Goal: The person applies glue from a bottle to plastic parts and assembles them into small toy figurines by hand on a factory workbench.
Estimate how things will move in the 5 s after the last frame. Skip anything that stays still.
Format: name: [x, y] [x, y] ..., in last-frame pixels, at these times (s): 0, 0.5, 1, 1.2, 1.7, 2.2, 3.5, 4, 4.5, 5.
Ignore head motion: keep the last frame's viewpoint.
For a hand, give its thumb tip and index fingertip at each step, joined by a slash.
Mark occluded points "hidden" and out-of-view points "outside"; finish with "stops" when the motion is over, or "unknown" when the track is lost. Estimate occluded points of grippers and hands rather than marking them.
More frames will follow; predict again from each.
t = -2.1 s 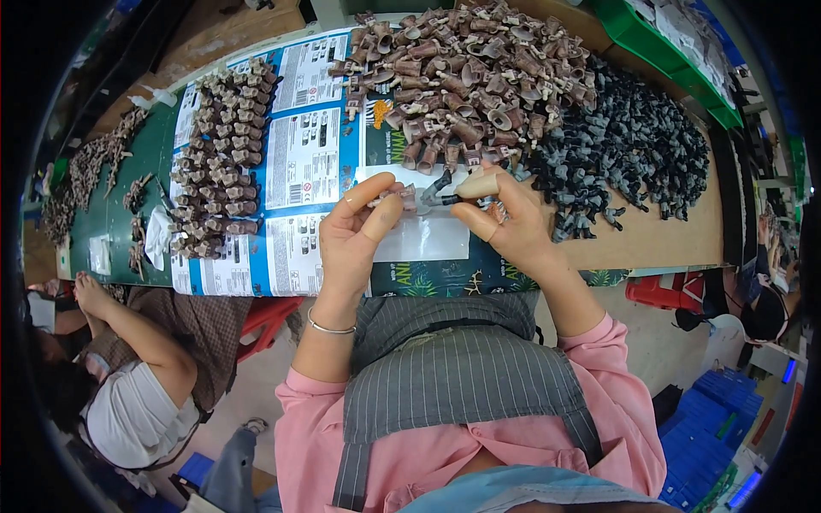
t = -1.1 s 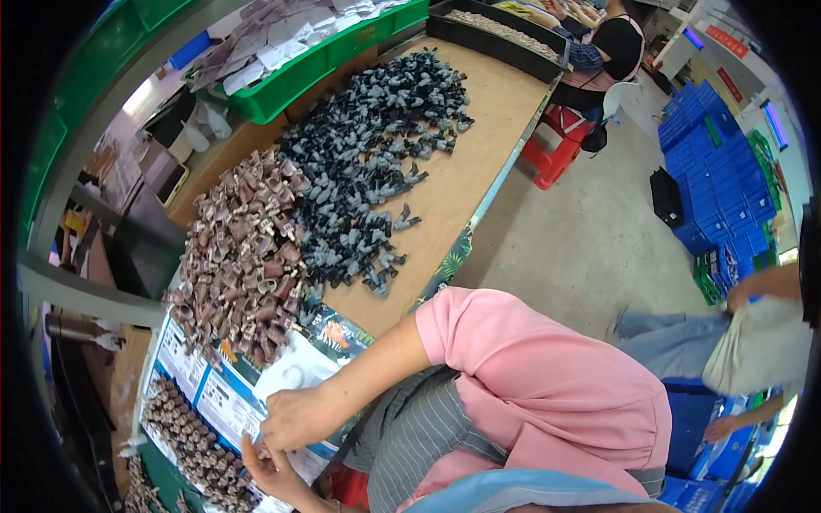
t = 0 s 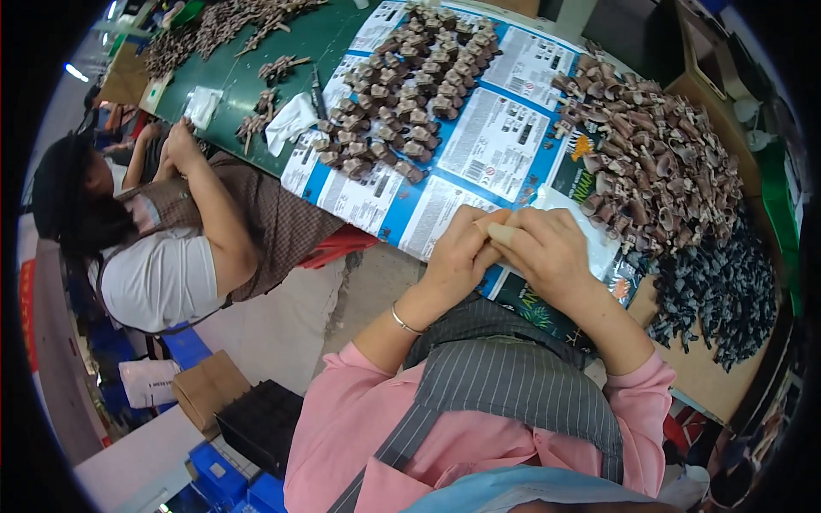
brown plastic figurine torso: hidden hidden hidden hidden [569, 100] [524, 167] [512, 217] [520, 219] [551, 229] [533, 222]
gray and black figurine legs: hidden hidden hidden hidden hidden hidden [587, 247] [584, 243] [590, 241] [550, 221]
left hand: [502, 244]/[505, 213] [400, 188]/[372, 154] [391, 203]/[361, 179] [428, 213]/[418, 195] [567, 124]/[567, 101] [524, 173]/[523, 141] [494, 225]/[502, 189] [505, 226]/[515, 192] [536, 232]/[545, 203] [519, 214]/[529, 192]
right hand: [512, 253]/[499, 233] [672, 271]/[681, 260] [663, 264]/[667, 252] [653, 266]/[657, 256] [665, 297]/[674, 289] [614, 284]/[616, 257] [592, 266]/[605, 264] [589, 263]/[598, 260] [592, 261]/[604, 257] [548, 247]/[565, 242]

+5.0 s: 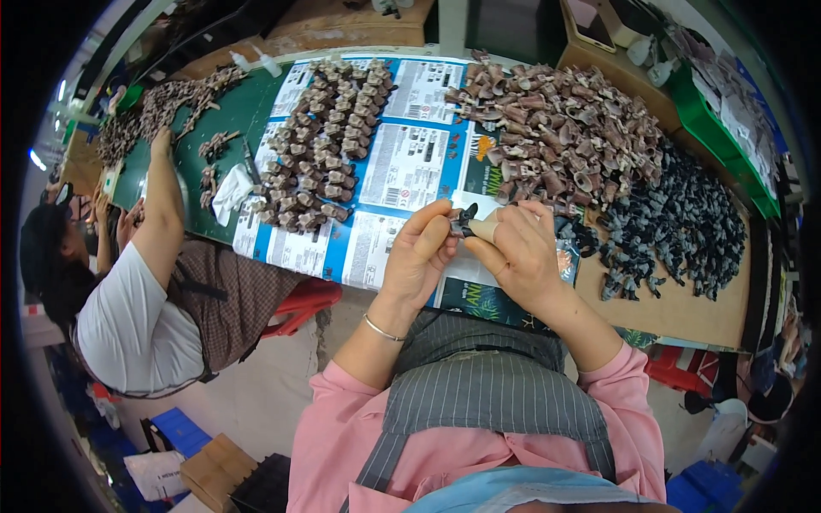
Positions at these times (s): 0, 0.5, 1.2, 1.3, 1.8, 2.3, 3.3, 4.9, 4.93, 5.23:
brown plastic figurine torso: [453, 226] [412, 235] [361, 234] [355, 234] [324, 235] [320, 223] stops
gray and black figurine legs: [466, 219] [440, 234] hidden hidden hidden hidden hidden hidden hidden hidden
left hand: [440, 223]/[444, 202] [435, 241]/[429, 213] [447, 244]/[441, 216] [443, 245]/[435, 217] [344, 247]/[315, 219] [359, 264]/[329, 241] [356, 251]/[329, 236] [515, 192]/[531, 159] [510, 190]/[528, 157] [461, 191]/[473, 153]
right hand: [472, 243]/[485, 233] [444, 248]/[450, 236] [436, 237]/[430, 228] [438, 238]/[430, 225] [462, 306]/[438, 297] [470, 316]/[445, 308] [469, 309]/[445, 300] [597, 258]/[590, 243] [598, 258]/[592, 243] [560, 266]/[564, 243]

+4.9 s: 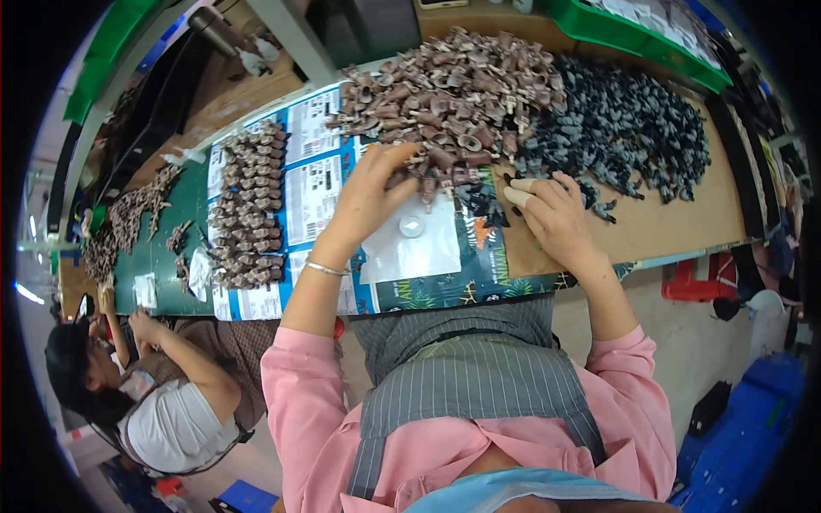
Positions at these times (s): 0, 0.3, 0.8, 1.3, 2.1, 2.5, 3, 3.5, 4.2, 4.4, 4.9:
brown plastic figurine torso: hidden hidden [365, 177] [338, 235] [335, 216] [338, 248] [198, 352] [176, 354] [301, 277] [296, 272] [258, 288]
gray and black figurine legs: hidden hidden hidden hidden [470, 228] [493, 218] [498, 215] [505, 211] [480, 199] [480, 199] [472, 193]
left hand: [408, 182]/[410, 146] [369, 202]/[364, 165] [374, 181]/[370, 158] [350, 242]/[355, 227] [339, 222]/[336, 195] [350, 256]/[328, 226] [209, 351]/[184, 358] [186, 356]/[162, 360] [311, 284]/[278, 280] [315, 282]/[273, 276] [277, 292]/[242, 295]
right hand: [524, 209]/[510, 197] [489, 232]/[481, 209] [500, 232]/[483, 212] [489, 214]/[484, 196] [479, 243]/[489, 227] [484, 244]/[505, 233] [504, 235]/[503, 221] [518, 228]/[514, 214] [495, 174]/[495, 162] [491, 176]/[491, 162] [500, 154]/[500, 143]

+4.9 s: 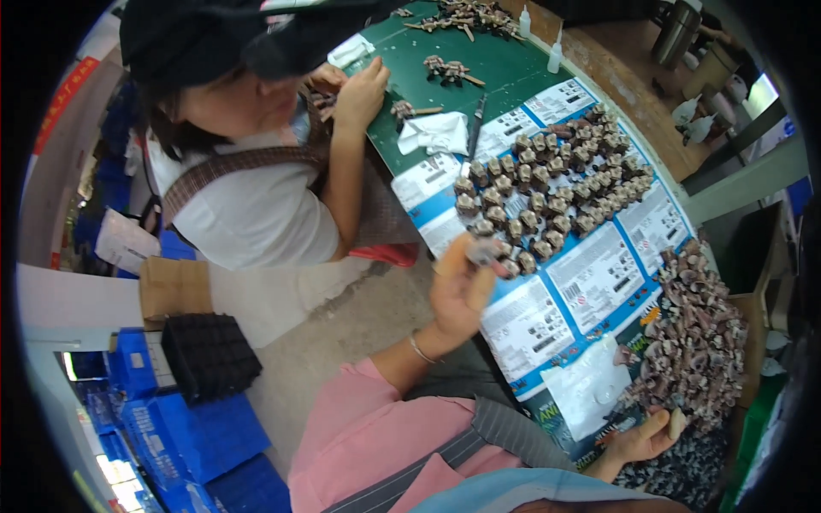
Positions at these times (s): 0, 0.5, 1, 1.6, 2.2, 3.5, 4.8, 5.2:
brown plastic figurine torso: [484, 251] [426, 174] [537, 298] hidden hidden [586, 355] [590, 369] [584, 353]
gray and black figurine legs: [638, 418] [645, 416] [653, 415] [536, 377] [610, 421] [611, 390] [623, 394] [597, 371]
left hand: [488, 275]/[465, 234] [434, 201]/[405, 162] [527, 303]/[535, 284] [530, 297]/[537, 278] [528, 296]/[535, 275] [573, 364]/[598, 341] [584, 362]/[595, 350] [580, 341]/[596, 327]
right hand: [665, 414]/[672, 409] [671, 430]/[688, 424] [647, 427]/[657, 429] [533, 398]/[553, 396] [602, 430]/[616, 433] [603, 413]/[609, 399] [610, 409]/[623, 409] [578, 388]/[593, 385]

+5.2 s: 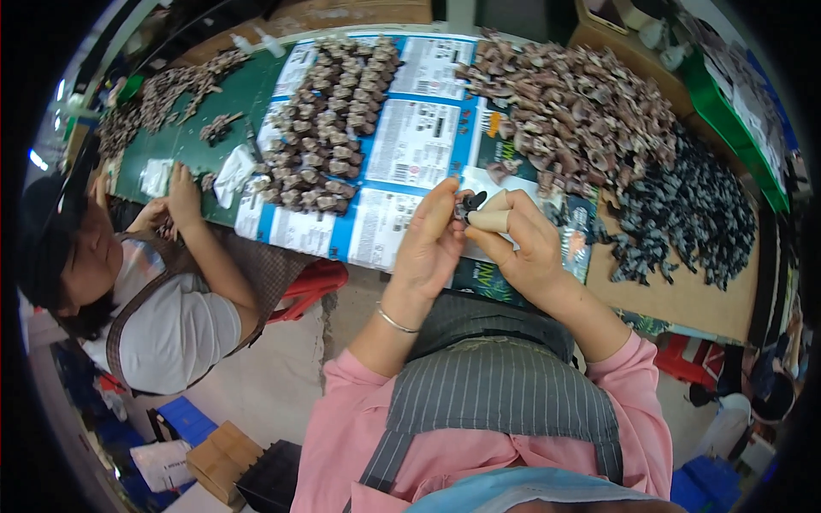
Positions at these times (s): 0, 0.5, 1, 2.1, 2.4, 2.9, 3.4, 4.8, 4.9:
brown plastic figurine torso: [460, 205] [430, 214] hidden hidden hidden hidden hidden [408, 20] [402, 19]
left hand: [442, 200]/[450, 178] [442, 219]/[431, 189] [451, 223]/[443, 194] [449, 224]/[438, 197] [447, 225]/[437, 196] [445, 227]/[432, 199] [435, 240]/[424, 212] [440, 220]/[422, 189] [440, 220]/[422, 190]
right hand: [474, 233]/[479, 218] [452, 240]/[449, 228] [434, 220]/[429, 209] [435, 219]/[434, 208] [432, 219]/[432, 207] [431, 219]/[433, 208] [424, 228]/[416, 216] [408, 7]/[415, 4] [401, 7]/[409, 5]

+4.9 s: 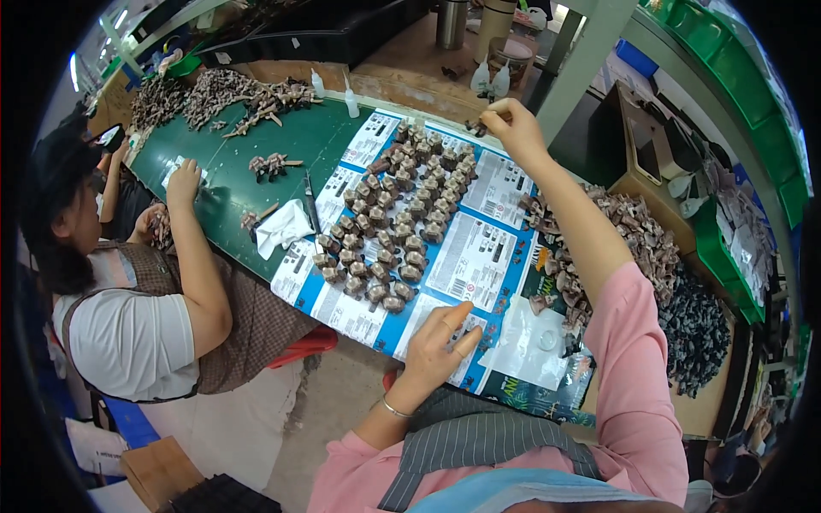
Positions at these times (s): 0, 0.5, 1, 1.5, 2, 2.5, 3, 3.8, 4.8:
brown plastic figurine torso: [478, 127] [445, 139] hidden hidden hidden hidden hidden hidden hidden
left hand: [476, 332]/[469, 304] [476, 332]/[471, 308] [479, 326]/[475, 304] [480, 324]/[476, 306] [480, 323]/[478, 307] [477, 323]/[476, 307] [473, 325]/[474, 309] [500, 261]/[506, 246] [483, 288]/[485, 247]
right hand: [482, 116]/[487, 114] [439, 126]/[444, 123] [468, 119]/[470, 109] [564, 243]/[557, 233] [610, 319]/[610, 309] [614, 315]/[613, 305] [613, 319]/[612, 309] [624, 326]/[631, 315] [574, 366]/[577, 354]

